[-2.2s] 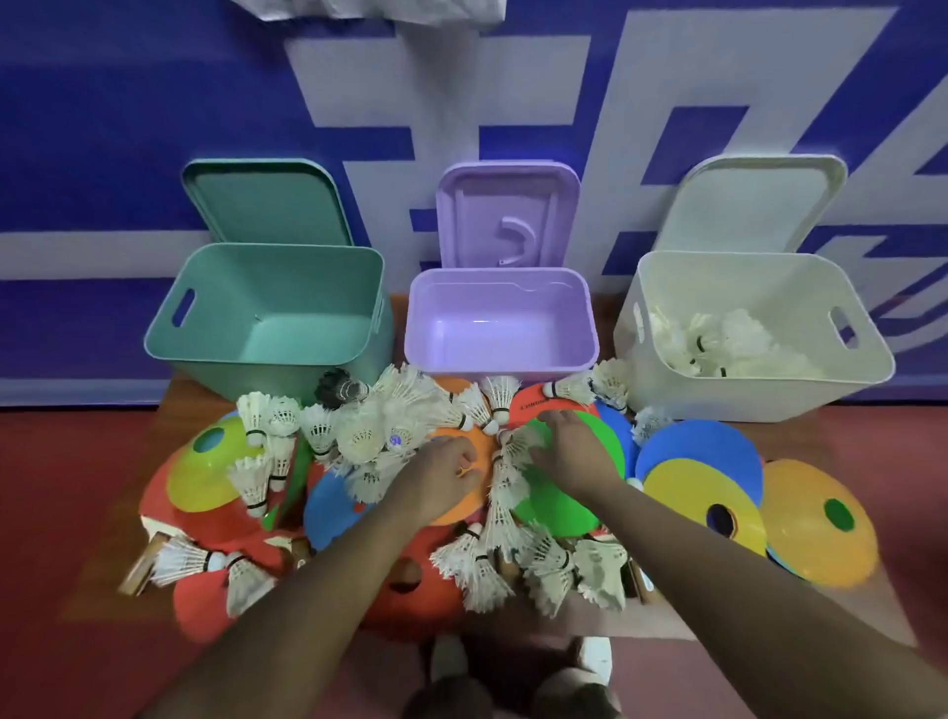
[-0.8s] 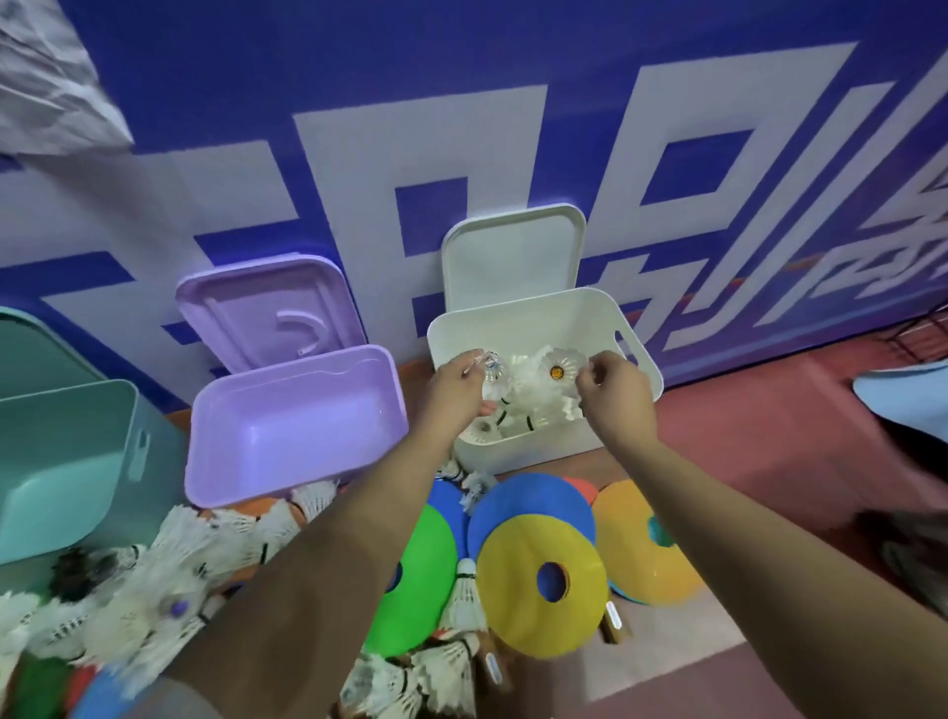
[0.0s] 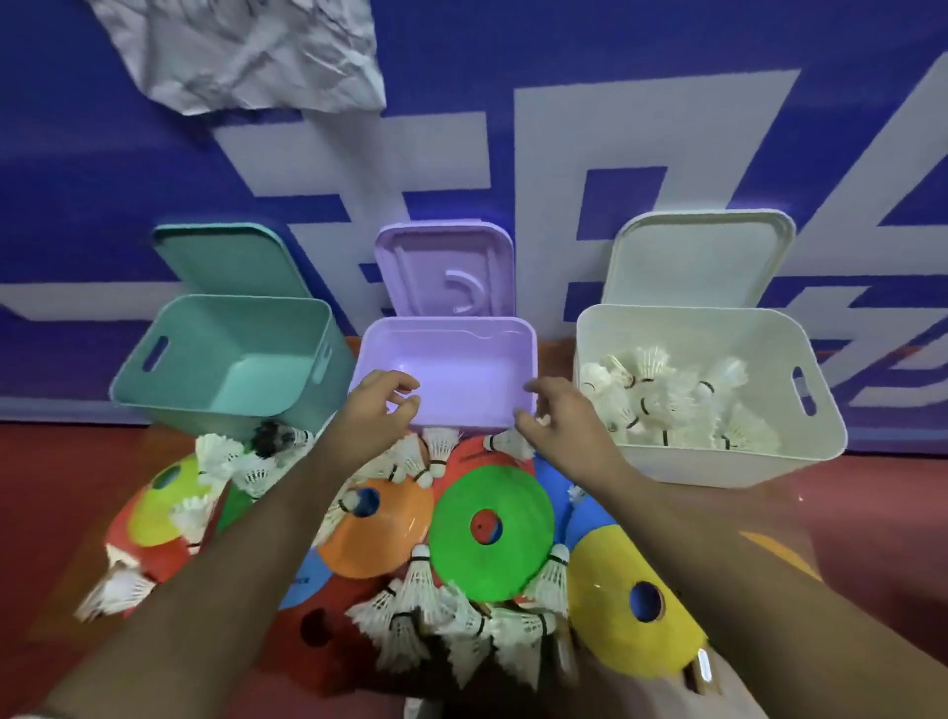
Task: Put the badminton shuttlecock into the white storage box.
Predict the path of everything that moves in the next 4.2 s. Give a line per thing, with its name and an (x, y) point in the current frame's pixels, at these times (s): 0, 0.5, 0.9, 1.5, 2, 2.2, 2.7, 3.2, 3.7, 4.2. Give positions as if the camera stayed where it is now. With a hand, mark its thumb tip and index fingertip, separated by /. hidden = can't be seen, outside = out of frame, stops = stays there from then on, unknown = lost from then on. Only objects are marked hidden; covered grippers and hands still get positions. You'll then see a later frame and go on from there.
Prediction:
white plastic shuttlecock: hidden (308, 448) (309, 445) (329, 434) (597, 371) (656, 367) hidden hidden hidden hidden
white shuttlecock with dark band: hidden (354, 460) (346, 466) (394, 403) (661, 383) (722, 375) hidden hidden hidden hidden
white feather shuttlecock: (338, 511) (338, 511) (338, 511) (338, 511) (338, 511) (338, 511) (338, 511) (338, 511) (344, 509) (367, 430)
white shuttlecock: hidden hidden hidden (377, 464) (377, 464) (377, 464) (377, 464) (377, 464) (378, 456) (425, 435)
left hand: (413, 399)/(419, 390) (294, 478)/(293, 459) (305, 470)/(306, 461) (302, 417)/(306, 416) (566, 348)/(574, 346) (628, 344)/(636, 344) (514, 363)/(515, 361) (290, 462)/(288, 451) (336, 528)/(343, 495) (360, 412)/(352, 400)
right hand: (519, 412)/(526, 387) (349, 482)/(365, 437) (361, 482)/(358, 457) (401, 416)/(407, 411) (681, 375)/(682, 383) (735, 376)/(735, 380) (634, 382)/(636, 359) (375, 446)/(384, 415) (378, 456)/(372, 427) (440, 443)/(446, 444)

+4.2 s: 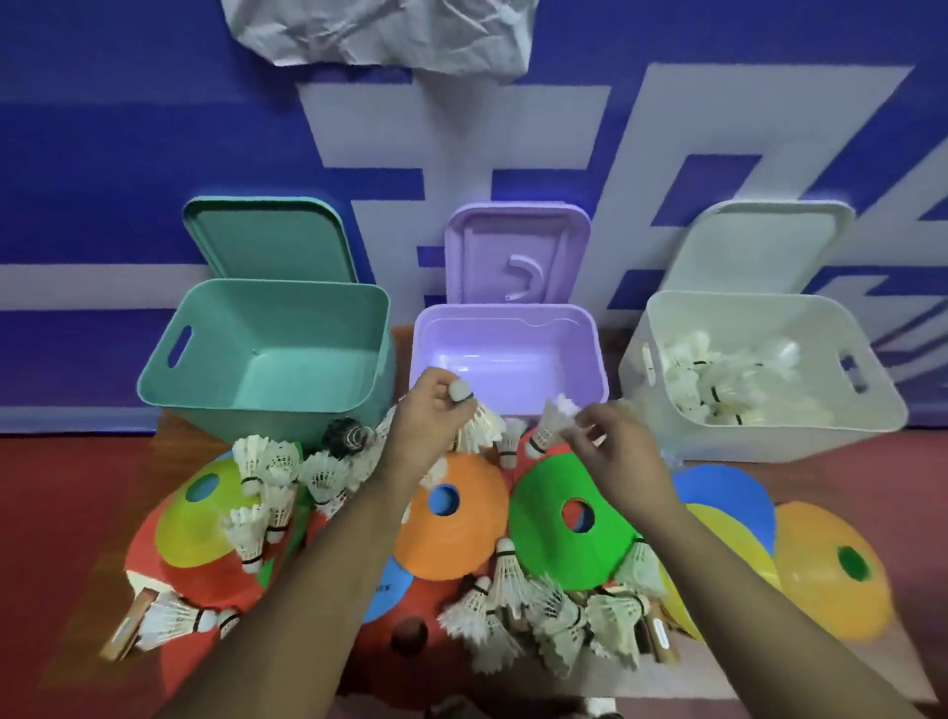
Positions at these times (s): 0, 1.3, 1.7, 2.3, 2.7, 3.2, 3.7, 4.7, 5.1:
black shuttlecock: (345, 437) (345, 437) (345, 437) (370, 412) (587, 349) (706, 349) stops
white plastic shuttlecock: hidden (421, 415) (421, 415) (470, 409) (668, 357) (782, 345) (785, 354) stops
white feather shuttlecock: (585, 430) (585, 430) (585, 430) (585, 430) (585, 430) (585, 430) (585, 430) (597, 429) (678, 355)
white feather shuttlecock: (623, 420) (623, 420) (623, 420) (623, 420) (623, 420) (623, 420) (623, 420) (636, 413) (731, 343)
left hand: (475, 401)/(465, 388) (407, 498)/(383, 466) (378, 462)/(348, 438) (383, 430)/(380, 426) (603, 357)/(605, 363) (733, 346)/(718, 331) (547, 457)/(546, 454) (606, 443)/(591, 417) (695, 370)/(673, 345)
right hand: (566, 430)/(574, 432) (532, 458)/(527, 431) (432, 418)/(439, 393) (499, 414)/(512, 420) (719, 365)/(727, 370) (834, 354)/(833, 332) (661, 467)/(655, 440) (653, 434)/(647, 434) (749, 362)/(744, 361)

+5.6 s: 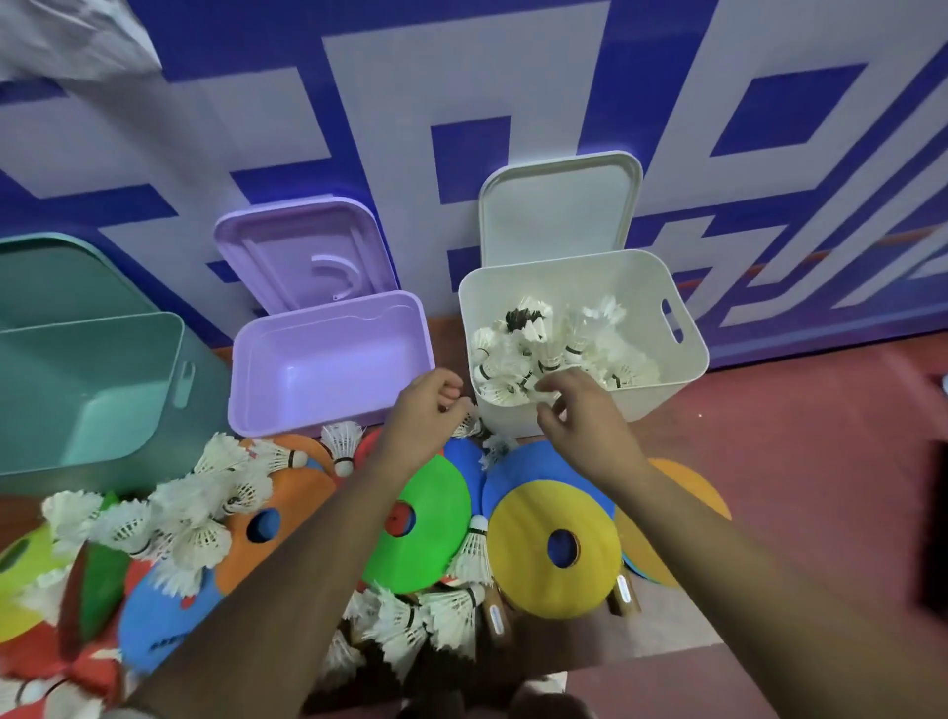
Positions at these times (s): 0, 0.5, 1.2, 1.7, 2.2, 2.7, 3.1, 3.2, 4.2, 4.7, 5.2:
white feather shuttlecock: (342, 443) (342, 443) (350, 451) (383, 416) (522, 327) (524, 312) hidden hidden hidden hidden hidden
white feather shuttlecock: (468, 421) (468, 421) (457, 413) (443, 392) (608, 349) (599, 332) hidden hidden hidden hidden hidden
white feather shuttlecock: (203, 544) (203, 544) (203, 544) (203, 544) (203, 544) (203, 544) (203, 544) (203, 544) (204, 541) (215, 504) (370, 386)
white shuttlecock with dark band: (277, 457) (277, 457) (277, 457) (277, 457) (277, 457) (277, 457) (277, 457) (277, 457) (272, 458) (300, 474) (453, 360)
left hand: (465, 401)/(462, 391) (345, 483)/(330, 472) (345, 475)/(332, 481) (380, 447)/(369, 427) (531, 346)/(504, 331) (535, 328)/(508, 314) (392, 407)/(387, 395) (325, 453)/(323, 440) (171, 581)/(182, 549) (186, 536)/(184, 530) (361, 375)/(338, 360)
right hand: (543, 403)/(536, 388) (449, 467)/(449, 440) (457, 432)/(451, 424) (450, 401)/(449, 399) (617, 329)/(613, 330) (607, 342)/(606, 312) (482, 381)/(485, 353) (427, 417)/(433, 384) (236, 508)/(235, 521) (260, 503)/(284, 514) (436, 385)/(439, 400)

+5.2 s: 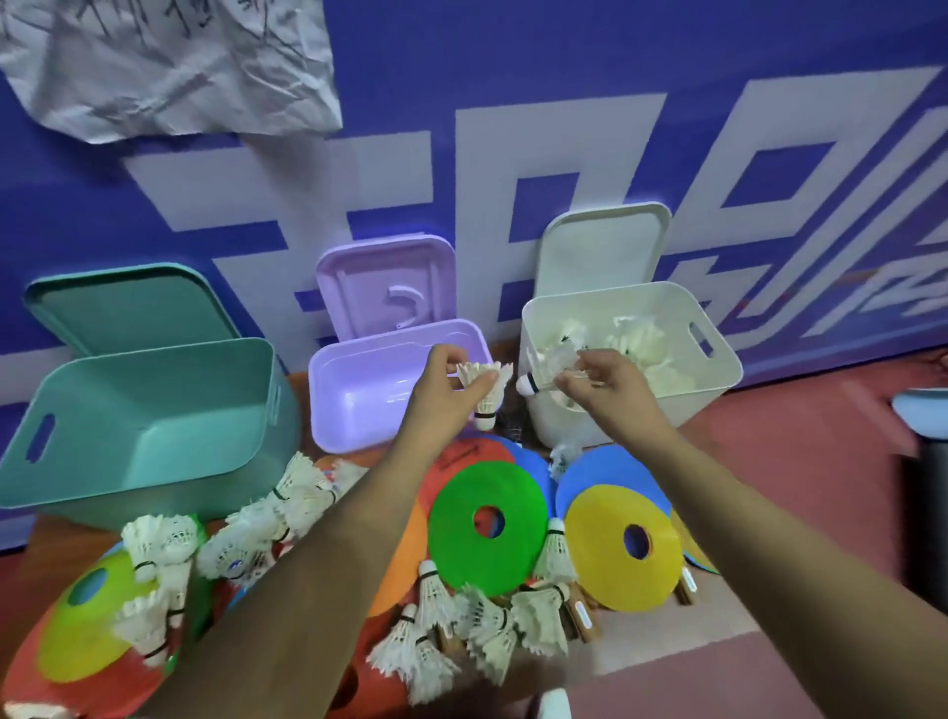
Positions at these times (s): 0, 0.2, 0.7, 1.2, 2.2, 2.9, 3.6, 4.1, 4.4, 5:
white feather shuttlecock: (486, 390) (544, 366) (566, 365) hidden hidden hidden hidden hidden hidden hidden
white shuttlecock with dark band: (547, 369) (598, 361) (617, 364) hidden hidden hidden hidden hidden hidden hidden
white feather shuttlecock: (302, 475) (302, 475) (302, 475) (302, 475) (307, 484) (396, 400) (566, 301) (572, 336) hidden hidden
white shuttlecock with dark band: hidden hidden hidden hidden (337, 481) (453, 409) (655, 311) (624, 341) hidden hidden
left hand: (493, 376)/(469, 365) (558, 342)/(529, 331) (583, 375)/(553, 340) (411, 465)/(416, 458) (287, 500)/(288, 502) (377, 404)/(375, 422) (577, 305)/(571, 306) (583, 338)/(576, 309) (515, 362)/(508, 351) (181, 572)/(180, 563)
right hand: (560, 382)/(570, 393) (618, 357)/(624, 358) (624, 378)/(631, 344) (504, 453)/(503, 428) (358, 487)/(335, 472) (476, 415)/(474, 413) (682, 311)/(672, 305) (626, 346)/(623, 323) (589, 364)/(582, 349) (327, 513)/(332, 479)

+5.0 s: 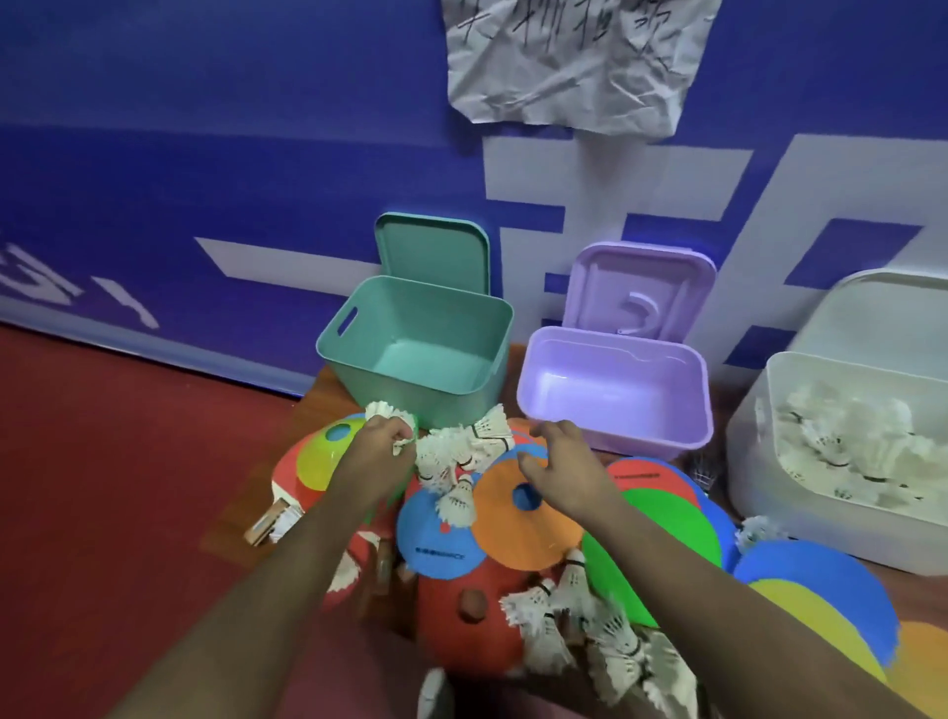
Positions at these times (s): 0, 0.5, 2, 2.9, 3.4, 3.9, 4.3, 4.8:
white shuttlecock with dark band: hidden (388, 425) (719, 379) (847, 433) hidden hidden hidden hidden
white plastic shuttlecock: (437, 455) (433, 452) (806, 423) (924, 471) hidden hidden hidden hidden
white feather shuttlecock: (612, 630) (612, 630) (612, 630) (612, 630) (612, 630) (612, 630) (620, 637) (644, 551)
white feather shuttlecock: (670, 674) (670, 674) (670, 674) (670, 674) (670, 674) (670, 674) (662, 659) (703, 587)
left hand: (410, 449)/(411, 443) (373, 444)/(381, 414) (713, 376)/(712, 378) (828, 453)/(840, 446) (727, 469)/(733, 470) (634, 633)/(619, 616) (622, 634)/(620, 628) (648, 550)/(637, 541)
right hand: (524, 459)/(532, 435) (429, 463)/(438, 442) (812, 434)/(854, 395) (922, 482)/(937, 451) (828, 526)/(829, 497) (691, 683)/(701, 643) (688, 703)/(661, 651) (718, 618)/(715, 609)

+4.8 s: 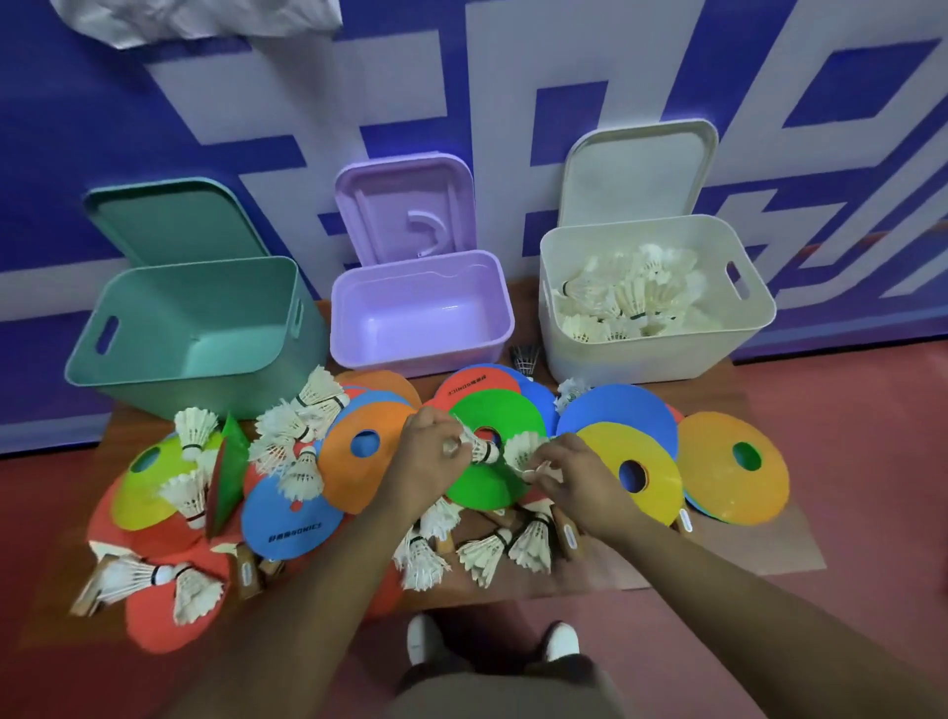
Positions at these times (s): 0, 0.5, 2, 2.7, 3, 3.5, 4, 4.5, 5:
white feather shuttlecock: (472, 446) (572, 279) hidden hidden hidden hidden hidden hidden hidden
white feather shuttlecock: (527, 455) (633, 286) hidden hidden hidden hidden hidden hidden hidden
white feather shuttlecock: (406, 546) (406, 546) (394, 537) (382, 511) (398, 422) (579, 269) (597, 270) hidden hidden
white feather shuttlecock: (484, 556) (484, 556) (478, 555) (478, 541) (505, 442) (687, 277) (678, 279) hidden hidden
left hand: (466, 444)/(459, 441) (570, 281)/(571, 276) (390, 533)/(368, 525) (386, 525)/(368, 517) (403, 438)/(394, 425) (608, 271)/(582, 251) (613, 278)/(598, 256) (484, 390)/(481, 377) (413, 550)/(400, 546)
right hand: (534, 476)/(531, 469) (647, 275)/(648, 279) (477, 589)/(470, 539) (473, 573)/(467, 525) (484, 488)/(505, 448) (675, 301)/(708, 263) (686, 304)/(700, 254) (577, 418)/(585, 379) (510, 558)/(531, 535)

